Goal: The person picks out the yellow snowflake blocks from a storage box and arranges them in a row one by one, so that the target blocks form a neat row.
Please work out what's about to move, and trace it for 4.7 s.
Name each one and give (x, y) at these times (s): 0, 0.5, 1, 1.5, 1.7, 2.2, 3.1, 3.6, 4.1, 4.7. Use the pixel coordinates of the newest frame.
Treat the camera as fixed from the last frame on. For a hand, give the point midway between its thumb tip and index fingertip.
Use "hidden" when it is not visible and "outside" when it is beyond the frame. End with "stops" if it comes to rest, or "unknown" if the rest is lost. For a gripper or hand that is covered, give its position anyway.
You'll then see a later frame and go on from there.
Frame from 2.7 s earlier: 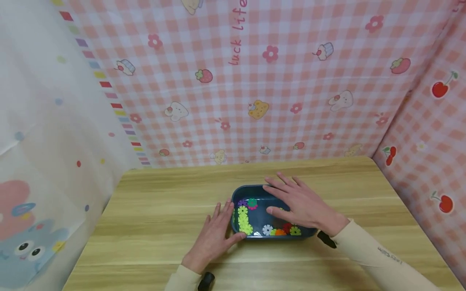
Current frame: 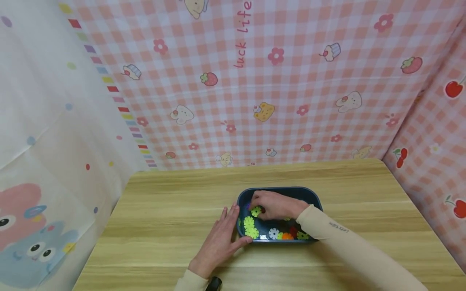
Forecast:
yellow snowflake block: (256, 211) (264, 204) (269, 215) (266, 235) (264, 244) (258, 264) (253, 269) (252, 274) stops
right hand: (252, 211) (260, 204) (263, 215) (262, 234) (260, 242) (254, 260) (250, 267) (248, 271) (248, 271) (251, 266)

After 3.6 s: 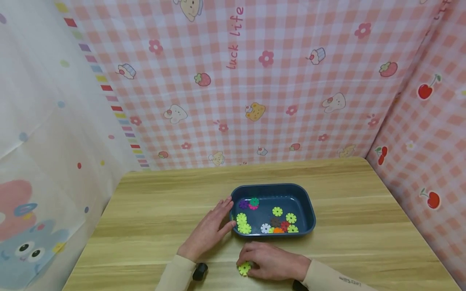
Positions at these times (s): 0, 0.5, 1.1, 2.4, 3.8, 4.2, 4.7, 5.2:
yellow snowflake block: (242, 218) (242, 218) (242, 218) (242, 218) (249, 217) (250, 216) (249, 214) (254, 206)
yellow snowflake block: (242, 221) (242, 221) (242, 221) (242, 221) (249, 220) (249, 219) (249, 216) (251, 216)
right hand: (241, 265) (241, 265) (244, 260) (246, 211) (247, 216) (246, 217) (246, 213) (251, 205)

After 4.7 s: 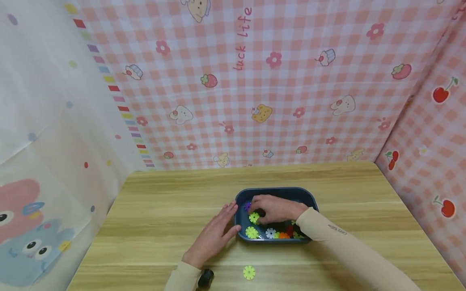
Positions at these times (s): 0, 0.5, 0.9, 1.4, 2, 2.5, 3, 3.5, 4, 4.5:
yellow snowflake block: (254, 217) (259, 209) (261, 210) (263, 219) (264, 233) (268, 243) (269, 256) (266, 268) (264, 271) (263, 272)
right hand: (251, 216) (255, 208) (257, 210) (258, 218) (261, 230) (265, 241) (265, 253) (262, 264) (259, 267) (258, 268)

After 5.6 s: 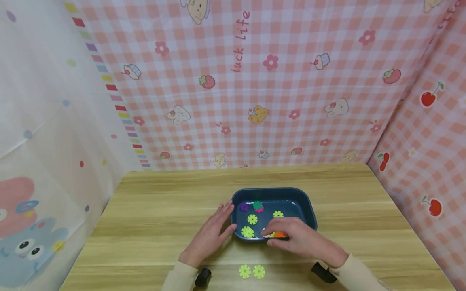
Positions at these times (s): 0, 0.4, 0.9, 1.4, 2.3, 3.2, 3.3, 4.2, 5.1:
yellow snowflake block: (253, 219) (253, 219) (253, 219) (253, 219) (253, 219) (254, 218) (253, 217) (260, 207) (264, 216)
right hand: (261, 236) (260, 219) (254, 212) (250, 210) (249, 217) (249, 217) (249, 216) (256, 207) (260, 215)

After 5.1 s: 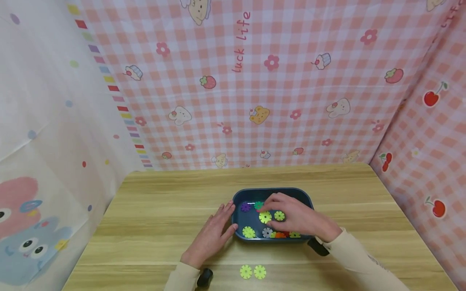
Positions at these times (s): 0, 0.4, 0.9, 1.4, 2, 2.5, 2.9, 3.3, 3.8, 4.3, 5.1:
yellow snowflake block: (265, 217) (270, 225) (275, 241) (276, 258) (275, 269) stops
right hand: (261, 216) (266, 224) (271, 240) (272, 255) (270, 266) (268, 267) (268, 266) (271, 265) (275, 233) (256, 223) (242, 224)

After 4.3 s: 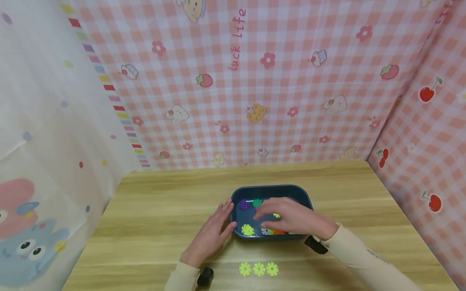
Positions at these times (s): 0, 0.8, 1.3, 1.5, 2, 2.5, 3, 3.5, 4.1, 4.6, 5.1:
yellow snowflake block: (247, 230) (247, 230) (249, 228) (253, 223) (257, 221) (260, 221) (261, 222) (263, 218) (279, 212) (288, 225) (292, 249)
yellow snowflake block: (249, 232) (249, 232) (252, 231) (255, 226) stops
right hand: (255, 221) (241, 222) (243, 224) (248, 221) (253, 221) (255, 219) (257, 220) (257, 217) (273, 209) (283, 221) (286, 244)

